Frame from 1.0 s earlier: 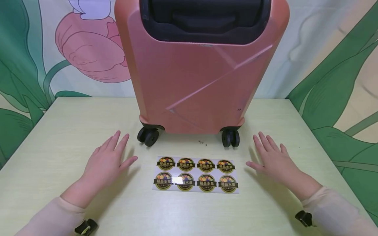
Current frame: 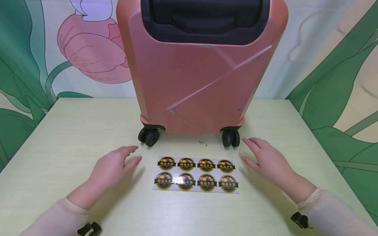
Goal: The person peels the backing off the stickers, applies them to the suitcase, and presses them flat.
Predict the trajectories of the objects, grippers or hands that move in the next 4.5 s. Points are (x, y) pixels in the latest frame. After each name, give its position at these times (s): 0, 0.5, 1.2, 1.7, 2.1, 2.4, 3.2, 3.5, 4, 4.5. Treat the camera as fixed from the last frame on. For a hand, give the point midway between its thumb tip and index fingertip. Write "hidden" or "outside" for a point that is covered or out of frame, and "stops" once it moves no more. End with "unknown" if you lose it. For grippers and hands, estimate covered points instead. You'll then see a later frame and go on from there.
white sticker backing sheet: (197, 174) (197, 174) (197, 174) (197, 174) (202, 174) (203, 175) (203, 175) (201, 173) (205, 170) (205, 170)
round black and gold sticker: (164, 181) (164, 181) (164, 181) (164, 181) (171, 179) (172, 180) (172, 181) (172, 178) (177, 174) (180, 173)
round black and gold sticker: (167, 163) (167, 163) (167, 163) (167, 163) (173, 162) (174, 163) (173, 164) (172, 161) (177, 157) (177, 158)
left hand: (143, 150) (150, 159) (155, 169) (159, 170) (162, 167) (163, 166) (166, 175) (166, 172) (173, 169) (177, 175)
right hand: (239, 146) (230, 152) (214, 161) (207, 167) (202, 170) (197, 173) (191, 179) (191, 177) (180, 174) (179, 172)

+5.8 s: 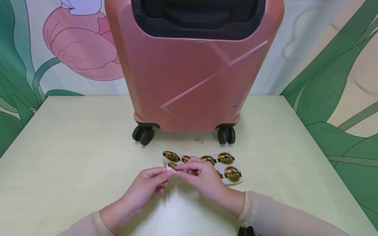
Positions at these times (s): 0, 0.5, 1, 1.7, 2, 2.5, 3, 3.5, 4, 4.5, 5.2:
round black and gold sticker: (175, 167) (175, 166) (175, 162) (180, 156) (181, 157) (183, 157) (185, 157) (185, 157) (184, 158) (186, 154) (184, 151)
round black and gold sticker: (171, 156) (171, 158) (169, 154) (165, 157) (165, 156) (164, 160) stops
left hand: (177, 168) (176, 169) (169, 174) (165, 176) (163, 176) (158, 178) (162, 168) (172, 159) (177, 155) (178, 155) (175, 154)
right hand: (176, 168) (179, 166) (181, 158) (186, 150) (187, 150) (188, 151) (190, 150) (188, 153) (186, 156) (187, 156) (194, 146)

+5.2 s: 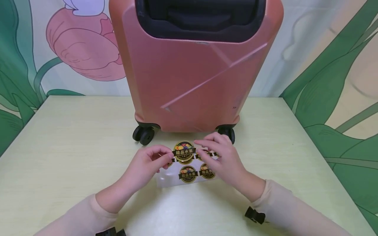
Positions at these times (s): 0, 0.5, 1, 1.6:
round black and gold sticker: (184, 151) (183, 148) (183, 144) (184, 115)
left hand: (175, 154) (174, 152) (171, 145) (143, 88)
right hand: (194, 146) (194, 146) (195, 143) (198, 117)

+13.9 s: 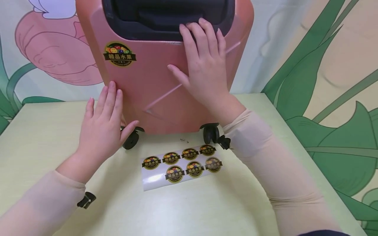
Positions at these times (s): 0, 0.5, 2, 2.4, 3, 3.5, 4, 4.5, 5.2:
white sticker backing sheet: (182, 166) (182, 166) (182, 166) (182, 166) (185, 165) (186, 162) (189, 162) stops
round black and gold sticker: (151, 163) (151, 163) (151, 163) (151, 163) (154, 161) (156, 157) (160, 155) stops
left hand: (134, 106) (132, 117) (139, 155) (140, 161) (143, 158) (151, 157) (156, 159) stops
right hand: (177, 50) (179, 58) (185, 140) (183, 147) (175, 153) (165, 158) (161, 159) stops

